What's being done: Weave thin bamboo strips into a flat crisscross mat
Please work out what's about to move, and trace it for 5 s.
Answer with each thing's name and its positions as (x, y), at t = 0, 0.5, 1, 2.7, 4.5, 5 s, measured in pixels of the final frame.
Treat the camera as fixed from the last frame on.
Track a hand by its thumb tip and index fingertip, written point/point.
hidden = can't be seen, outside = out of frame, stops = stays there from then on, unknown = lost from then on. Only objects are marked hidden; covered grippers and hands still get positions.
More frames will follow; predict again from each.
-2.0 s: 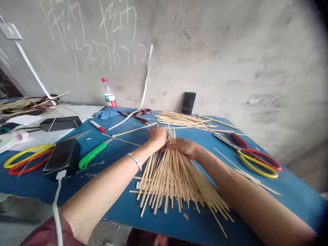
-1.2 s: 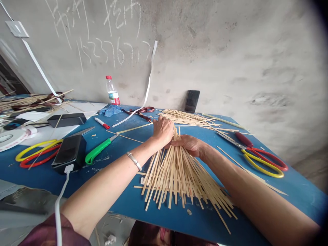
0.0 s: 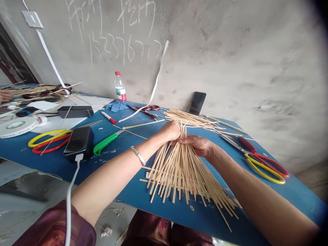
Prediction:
left hand: (183, 132)/(179, 132) (179, 133)/(181, 133) (167, 138)/(171, 141) (155, 159)/(157, 163) (163, 154)/(167, 150) (164, 151)/(169, 145)

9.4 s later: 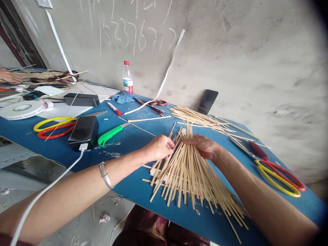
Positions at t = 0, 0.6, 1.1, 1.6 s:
left hand: (172, 152)/(175, 150) (174, 146)/(173, 149) (173, 156)/(172, 155) (176, 157)/(173, 154)

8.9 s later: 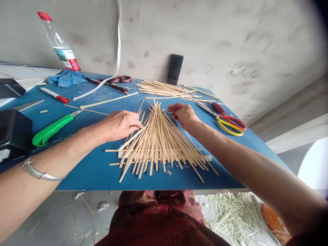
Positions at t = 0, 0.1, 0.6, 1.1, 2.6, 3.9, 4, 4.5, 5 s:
fan-shaped bunch of thin bamboo strips: (157, 139) (157, 140) (157, 140) (157, 139) (159, 141) (153, 140) (153, 143) (149, 145) (147, 145)
left hand: (138, 127)/(143, 130) (138, 127)/(143, 131) (143, 128)/(142, 133) (143, 128)/(143, 134) (136, 159)/(143, 144) (117, 147)/(127, 142) (118, 148)/(125, 146) (117, 144)/(119, 145) (111, 154)/(117, 154)
right hand: (174, 114)/(169, 108) (175, 112)/(171, 106) (173, 112)/(168, 107) (195, 130)/(187, 128) (194, 142)/(187, 138) (173, 139)/(168, 140) (154, 140)/(154, 144) (134, 138)/(134, 143) (131, 138)/(134, 143)

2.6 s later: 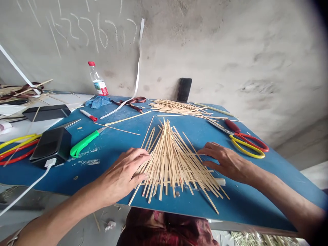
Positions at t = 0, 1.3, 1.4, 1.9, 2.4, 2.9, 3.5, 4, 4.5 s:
fan-shaped bunch of thin bamboo strips: (168, 159) (163, 158) (162, 160) (159, 162) (156, 162) (153, 162) (154, 162) (157, 161) (157, 161)
left hand: (147, 175)/(153, 160) (131, 162)/(139, 157) (132, 163)/(137, 162) (131, 159)/(133, 160) (125, 168)/(130, 169) (125, 174)/(130, 174) (130, 180)/(134, 180) (134, 184)/(137, 178) (130, 175)/(135, 178)
right hand: (203, 162)/(197, 157) (181, 158)/(176, 158) (163, 158)/(163, 162) (145, 154)/(145, 158) (143, 154)/(145, 159) (137, 169)/(138, 176) (147, 168)/(141, 170) (145, 176)/(142, 174) (149, 177)/(140, 172)

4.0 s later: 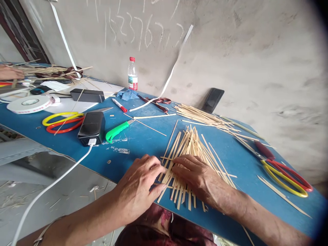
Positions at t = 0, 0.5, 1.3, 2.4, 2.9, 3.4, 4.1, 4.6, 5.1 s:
fan-shaped bunch of thin bamboo strips: (190, 167) (190, 167) (190, 167) (198, 170) stops
left hand: (163, 183)/(167, 178) (160, 173)/(164, 177) (161, 178)/(166, 180) (205, 200)/(196, 164) (198, 191)/(192, 164) (203, 190)/(198, 164) (201, 184)/(195, 158) (198, 183)/(193, 157) (193, 179)/(191, 156)
right hand: (178, 179)/(171, 176) (181, 181)/(169, 173) (178, 182)/(169, 177) (213, 198)/(198, 171) (212, 196)/(201, 167) (211, 177)/(198, 161) (213, 178)/(204, 159) (208, 191)/(197, 165) (220, 183)/(208, 164)

